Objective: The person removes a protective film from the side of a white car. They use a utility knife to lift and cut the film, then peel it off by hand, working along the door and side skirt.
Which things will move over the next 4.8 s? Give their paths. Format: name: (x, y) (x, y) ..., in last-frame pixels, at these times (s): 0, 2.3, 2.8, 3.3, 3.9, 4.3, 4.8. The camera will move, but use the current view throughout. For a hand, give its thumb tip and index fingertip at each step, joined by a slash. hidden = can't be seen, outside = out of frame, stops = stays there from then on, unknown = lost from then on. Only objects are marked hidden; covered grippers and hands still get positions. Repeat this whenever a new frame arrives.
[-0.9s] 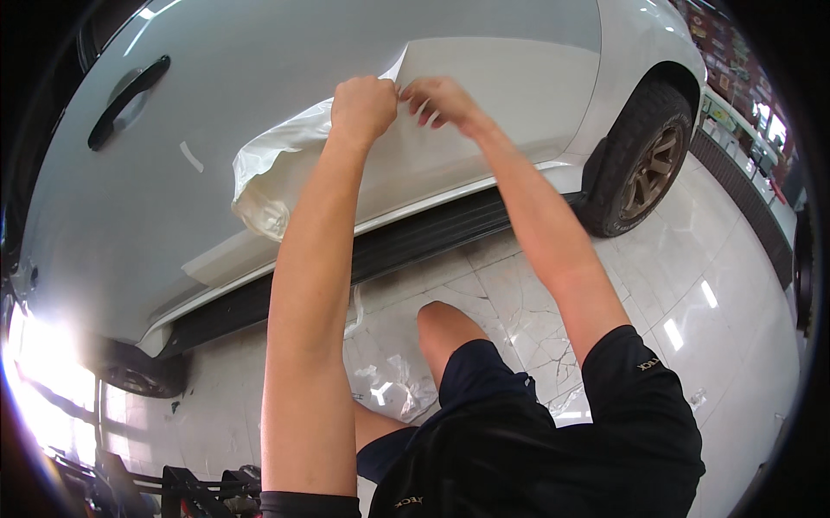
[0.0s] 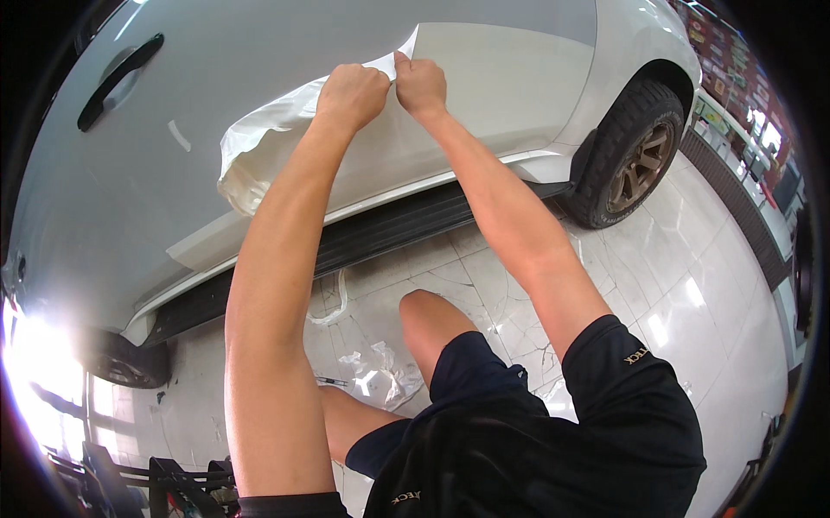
large white protective film sheet: (283, 114) hidden hidden hidden (303, 106) stops
long crumpled white film scrap: (396, 377) (428, 382) (424, 365) (372, 336) (384, 337) stops
right hand: (396, 54)/(402, 85) (490, 393)/(495, 388) (454, 332)/(455, 334) (363, 309)/(367, 294) (408, 27)/(434, 60) (401, 34)/(422, 58) (408, 45)/(412, 73)

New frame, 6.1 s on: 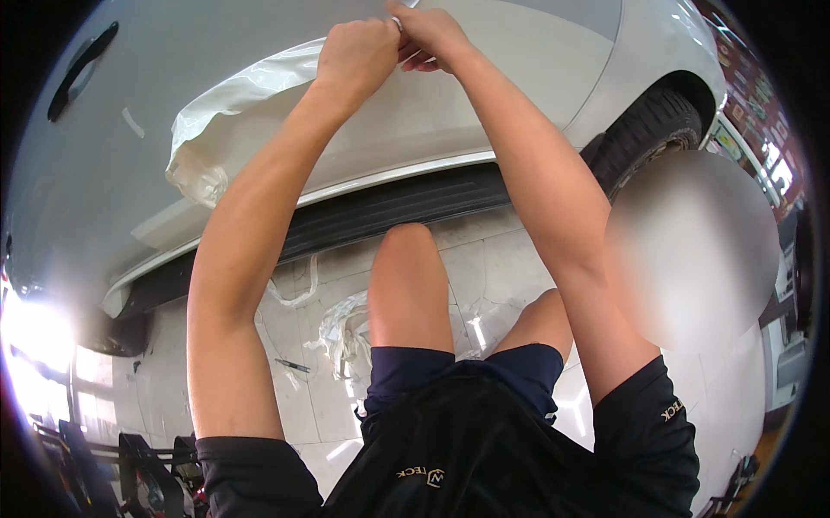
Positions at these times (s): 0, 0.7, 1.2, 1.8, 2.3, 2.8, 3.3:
large white protective film sheet: (253, 84) (271, 76) (236, 85) (278, 73) (281, 70) (292, 65) (302, 64)
left hand: (379, 43)/(380, 40) (375, 53)/(374, 55) (380, 37)/(358, 41) (423, 15)/(406, 24) (427, 23)/(401, 31) (427, 30)/(407, 36) (420, 46)/(411, 49)
right hand: (384, 9)/(395, 37) (403, 23)/(405, 54) (404, 31)/(403, 67) (384, 47)/(385, 60) (385, 51)/(383, 60) outside/(459, 33) (441, 17)/(443, 47)

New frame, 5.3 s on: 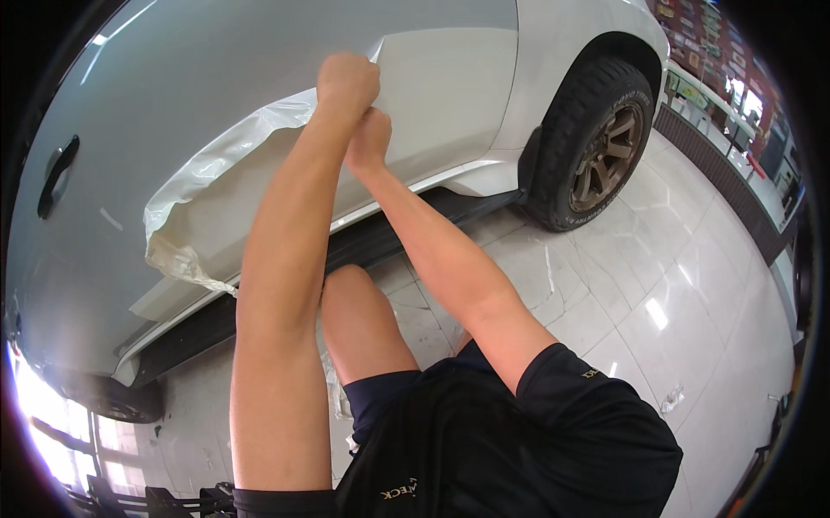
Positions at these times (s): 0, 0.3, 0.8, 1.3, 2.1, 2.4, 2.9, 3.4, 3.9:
large white protective film sheet: (240, 140) (240, 138) (248, 131) (253, 129) (229, 139) (270, 116) (268, 115) (272, 115) (290, 110)
left hand: (358, 81)/(353, 90) (372, 76)/(355, 91) (367, 86)/(355, 97) (367, 96)/(353, 103) (411, 52)/(373, 63) (413, 55)/(398, 61) (410, 64)/(395, 75) (413, 74)/(400, 82) (401, 89)/(391, 96)
right hand: (339, 109)/(345, 128) (374, 92)/(378, 104) (373, 47)/(385, 77) (385, 63)/(394, 93) (388, 76)/(391, 107) (378, 89)/(385, 106) (381, 93)/(380, 107) (401, 38)/(421, 59) (424, 62)/(433, 91)

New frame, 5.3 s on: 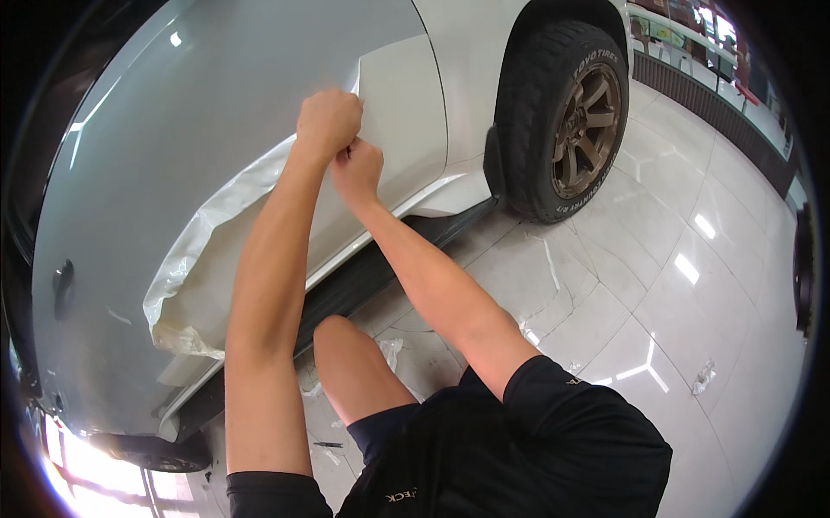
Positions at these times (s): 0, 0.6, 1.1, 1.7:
large white protective film sheet: (231, 198) (238, 195) (256, 184) (207, 214)
left hand: (360, 103)/(341, 122) (362, 112)/(346, 127) (355, 132)/(348, 139) (364, 101)/(344, 118)
right hand: (335, 142)/(337, 149) (347, 73)/(378, 97) (372, 93)/(390, 120) (376, 99)/(385, 126)

